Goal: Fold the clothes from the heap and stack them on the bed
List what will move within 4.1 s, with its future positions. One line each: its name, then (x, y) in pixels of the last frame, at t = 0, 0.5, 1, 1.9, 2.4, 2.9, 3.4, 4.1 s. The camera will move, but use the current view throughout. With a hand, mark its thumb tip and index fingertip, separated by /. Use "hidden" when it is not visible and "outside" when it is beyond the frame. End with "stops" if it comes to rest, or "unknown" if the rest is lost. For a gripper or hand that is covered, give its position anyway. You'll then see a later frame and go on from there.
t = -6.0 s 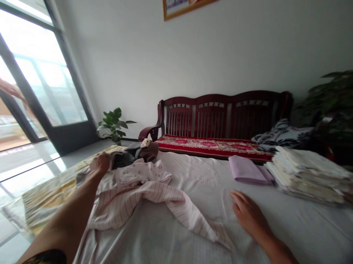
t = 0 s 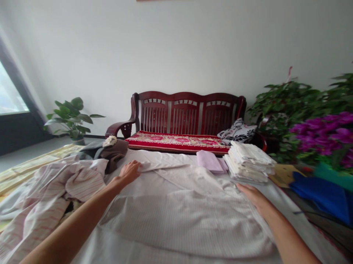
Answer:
white ribbed pants: (193, 207) (186, 200) (188, 199) (189, 202) (183, 202) (180, 201) (185, 201) (185, 202)
left hand: (138, 172)/(142, 167) (140, 147)/(139, 149) (147, 149)/(145, 147) (173, 220)/(177, 199) (143, 211)/(146, 194) (123, 203)/(127, 190) (121, 203)/(128, 191) (124, 215)/(129, 197)
right hand: (236, 182)/(234, 182) (242, 182)/(246, 176) (240, 183)/(245, 177) (219, 213)/(218, 196) (216, 208)/(216, 194) (223, 211)/(224, 194) stops

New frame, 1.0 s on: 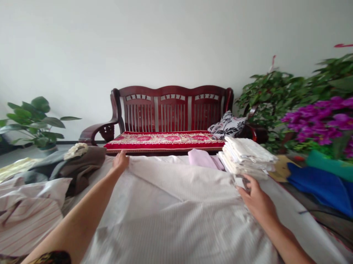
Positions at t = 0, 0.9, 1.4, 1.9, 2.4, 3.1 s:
white ribbed pants: (182, 209) (183, 216) (176, 217) (172, 216) (178, 216) (178, 217)
left hand: (129, 155)/(127, 152) (163, 252)/(168, 218) (122, 245)/(127, 217) (93, 238)/(100, 216) (88, 240)/(102, 217) (95, 255)/(103, 226)
right hand: (239, 185)/(243, 176) (220, 228)/(216, 204) (216, 222)/(213, 202) (224, 224)/(222, 201) stops

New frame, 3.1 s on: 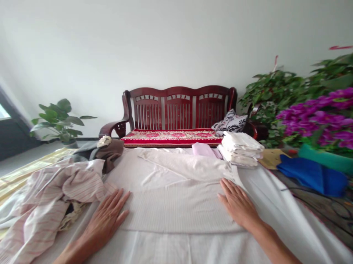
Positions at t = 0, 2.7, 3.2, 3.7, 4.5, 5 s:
pink striped garment: (52, 194) hidden hidden (60, 177) (82, 171) (82, 171)
right hand: (220, 194)/(220, 181) (239, 188)/(237, 181) (239, 188)/(238, 182) (233, 188)/(231, 178) (210, 187)/(209, 175) (224, 175)/(220, 168)

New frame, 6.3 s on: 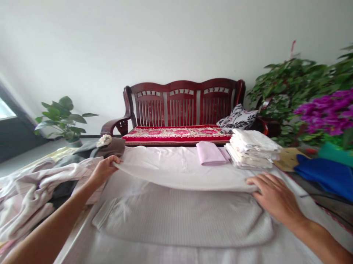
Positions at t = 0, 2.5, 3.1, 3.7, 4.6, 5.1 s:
white ribbed pants: (185, 199) (190, 185) (187, 186) (190, 187) (193, 186) (193, 187)
left hand: (121, 166)/(119, 164) (126, 174)/(126, 171) (178, 186)/(178, 172) (152, 191)/(154, 177) (185, 169)/(182, 169) (190, 166)/(185, 176)

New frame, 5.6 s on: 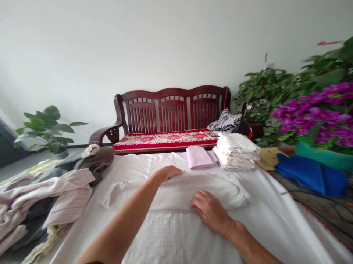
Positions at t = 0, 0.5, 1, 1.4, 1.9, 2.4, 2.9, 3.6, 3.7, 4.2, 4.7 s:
left hand: (183, 173)/(180, 176) (180, 172)/(182, 170) (190, 181)/(196, 177) (179, 194)/(183, 181) (141, 194)/(142, 182) (125, 191)/(123, 181) (142, 208)/(144, 203) (141, 207)/(142, 211) (141, 207)/(142, 211) (160, 217)/(166, 201) (166, 226)/(172, 217)
right hand: (190, 205)/(194, 210) (191, 208)/(193, 213) (215, 183)/(215, 176) (216, 184)/(216, 176) (218, 184)/(216, 176) (218, 184)/(216, 176) (200, 205)/(198, 202) (193, 205)/(195, 210) (193, 206)/(195, 211) (195, 208)/(195, 213) (215, 191)/(212, 179)

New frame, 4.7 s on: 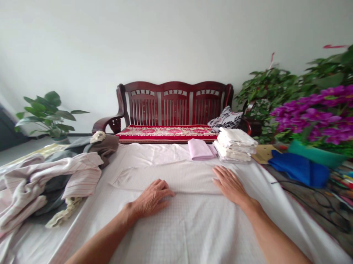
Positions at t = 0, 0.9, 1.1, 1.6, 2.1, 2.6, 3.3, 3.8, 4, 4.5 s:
left hand: (170, 203)/(176, 197) (144, 177)/(142, 167) (136, 174)/(134, 166) (123, 173)/(129, 167) (119, 174)/(122, 172) (115, 168)/(119, 166) (111, 178)/(120, 178) (124, 172)/(129, 170) (126, 176)/(129, 173) (158, 178)/(165, 177)
right hand: (214, 178)/(211, 169) (207, 181)/(205, 170) (218, 177)/(216, 168) (219, 168)/(214, 162) (225, 169)/(221, 168) (244, 176)/(229, 173) (247, 190)/(230, 184) (195, 204)/(186, 201) (189, 201)/(188, 205) (207, 175)/(199, 173)

